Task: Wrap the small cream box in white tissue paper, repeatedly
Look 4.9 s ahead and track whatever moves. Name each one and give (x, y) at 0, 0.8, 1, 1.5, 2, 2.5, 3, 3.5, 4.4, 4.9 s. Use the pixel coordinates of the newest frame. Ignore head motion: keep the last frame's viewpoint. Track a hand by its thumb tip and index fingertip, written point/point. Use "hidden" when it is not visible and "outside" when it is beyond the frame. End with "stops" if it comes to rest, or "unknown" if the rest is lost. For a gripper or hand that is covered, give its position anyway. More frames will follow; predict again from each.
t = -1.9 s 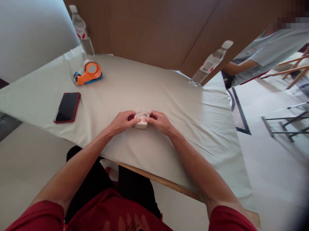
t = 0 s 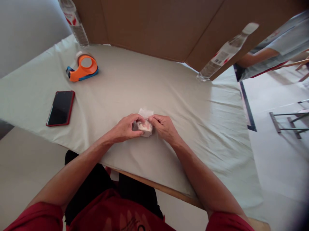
white tissue paper: (145, 123) (146, 122) (146, 122) (146, 122) (140, 128) (140, 128) (142, 129) stops
left hand: (141, 132)/(143, 124) (144, 129)/(144, 122) (144, 127)/(144, 121) (146, 125)/(142, 104) (139, 127)/(135, 112) (137, 128)/(137, 121) (138, 128)/(141, 126) (139, 129)/(143, 127) (141, 130)/(139, 127) (139, 129)/(138, 126)
right hand: (150, 118)/(149, 125) (149, 114)/(150, 111) (147, 114)/(147, 115) (148, 116)/(146, 117) (140, 130)/(141, 117) (144, 119)/(142, 116) (141, 117)/(141, 119) (141, 118)/(143, 121) (144, 121)/(140, 126) (152, 124)/(146, 124)

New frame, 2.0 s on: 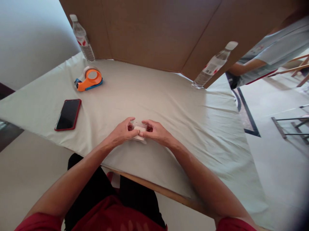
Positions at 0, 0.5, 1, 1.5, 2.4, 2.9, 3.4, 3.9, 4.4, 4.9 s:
left hand: (139, 131)/(135, 118) (137, 131)/(137, 126) (137, 132)/(141, 130) (139, 133)/(142, 131) (141, 134)/(139, 131) (139, 133)/(138, 130) (133, 133)/(134, 119) (136, 135)/(138, 117) (128, 129)/(130, 113) (125, 148)/(124, 133)
right hand: (139, 133)/(140, 122) (144, 124)/(141, 121) (140, 121)/(141, 124) (140, 123)/(142, 125) (144, 126)/(140, 130) (150, 128)/(145, 128) (139, 140)/(142, 118) (137, 138)/(137, 122) (141, 134)/(145, 117) (147, 161)/(146, 145)

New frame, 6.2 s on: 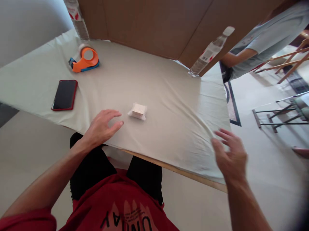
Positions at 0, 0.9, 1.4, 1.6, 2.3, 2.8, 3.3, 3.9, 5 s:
white tissue paper: (138, 112) (139, 110) (139, 112) (139, 112) (141, 106) (138, 108) (143, 103) (138, 102) (140, 100)
left hand: (121, 120)/(122, 114) (137, 113)/(138, 95) (136, 115)/(140, 95) (136, 115)/(141, 96) (135, 111)/(139, 101) (132, 108)/(138, 99) (129, 100)/(131, 95) (124, 98)/(122, 99) (131, 102)/(128, 91)
right hand: (214, 139)/(213, 131) (139, 117)/(140, 100) (141, 109)/(140, 111) (141, 106)/(142, 110) (144, 83)/(146, 89) (136, 102)/(144, 100) (152, 92)/(151, 98) (152, 91)/(150, 95) (152, 92)/(149, 95)

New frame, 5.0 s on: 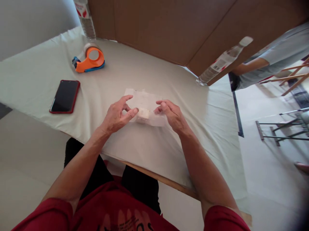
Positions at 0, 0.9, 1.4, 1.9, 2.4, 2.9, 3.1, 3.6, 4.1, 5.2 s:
small cream box: (144, 116) (175, 114) (188, 124) (188, 124) (185, 124) (141, 121) (141, 120) (143, 123) stops
white tissue paper: (145, 108) (141, 116) (141, 116) (141, 116) (141, 116) (141, 116) (141, 116) (141, 116) (141, 112) (143, 115)
left hand: (136, 110)/(133, 98) (140, 132)/(139, 108) (140, 125)/(140, 109) (141, 123)/(139, 107) (133, 128)/(133, 110) (133, 129)/(133, 109) (133, 129)/(133, 109) (132, 133)/(130, 113) (131, 134)/(134, 126) (139, 119)/(137, 121)
right hand: (160, 101)/(155, 103) (172, 119)/(174, 109) (159, 122)/(155, 112) (154, 120)/(156, 111) (183, 126)/(184, 116) (141, 124)/(141, 111) (140, 124)/(141, 113) (145, 125)/(146, 110) (150, 129)/(148, 132) (147, 119)/(147, 121)

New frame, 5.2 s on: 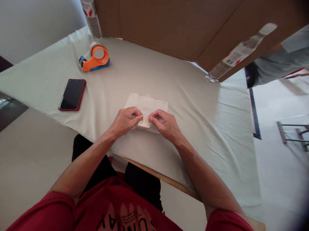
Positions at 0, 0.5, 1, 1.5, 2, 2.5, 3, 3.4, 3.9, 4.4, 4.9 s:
small cream box: (144, 122) hidden hidden hidden hidden (148, 126) (150, 126) (148, 126) hidden hidden hidden
white tissue paper: (146, 113) (146, 110) (147, 109) (145, 110) (151, 109) (154, 115) (153, 114) (154, 113) (150, 111) stops
left hand: (141, 117)/(140, 119) (140, 117)/(139, 118) (128, 117)/(127, 111) (129, 119)/(124, 120) (139, 116)/(137, 117) (141, 121)/(143, 123) (143, 124)/(145, 121) (144, 124)/(147, 123) (145, 124)/(147, 121) (144, 124)/(147, 112) (144, 125)/(149, 119)
right hand: (150, 118)/(150, 120) (142, 123)/(142, 124) (137, 125)/(137, 122) (136, 125)/(138, 124) (137, 125)/(137, 107) (164, 127)/(169, 117) (154, 122)/(165, 109) (154, 122)/(161, 104) (150, 120)/(161, 102) (154, 124)/(152, 105) (146, 109)/(151, 108)

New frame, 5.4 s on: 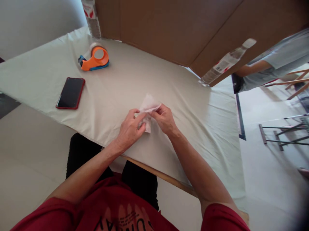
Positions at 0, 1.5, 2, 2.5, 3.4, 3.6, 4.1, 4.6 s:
white tissue paper: (149, 112) (144, 119) (146, 116) (146, 117) (144, 121) stops
left hand: (142, 124)/(145, 115) (146, 118)/(143, 106) (145, 120)/(145, 117) (145, 122)/(144, 116) (144, 121)/(145, 118) (144, 121)/(143, 117) (146, 118)/(144, 117) (144, 119)/(144, 115)
right hand: (148, 111)/(148, 110) (149, 117)/(151, 115) (150, 118)/(145, 118) (147, 119)/(143, 120) (149, 114)/(148, 117) (149, 117)/(146, 119) (145, 127)/(144, 117) (149, 115)/(146, 116)

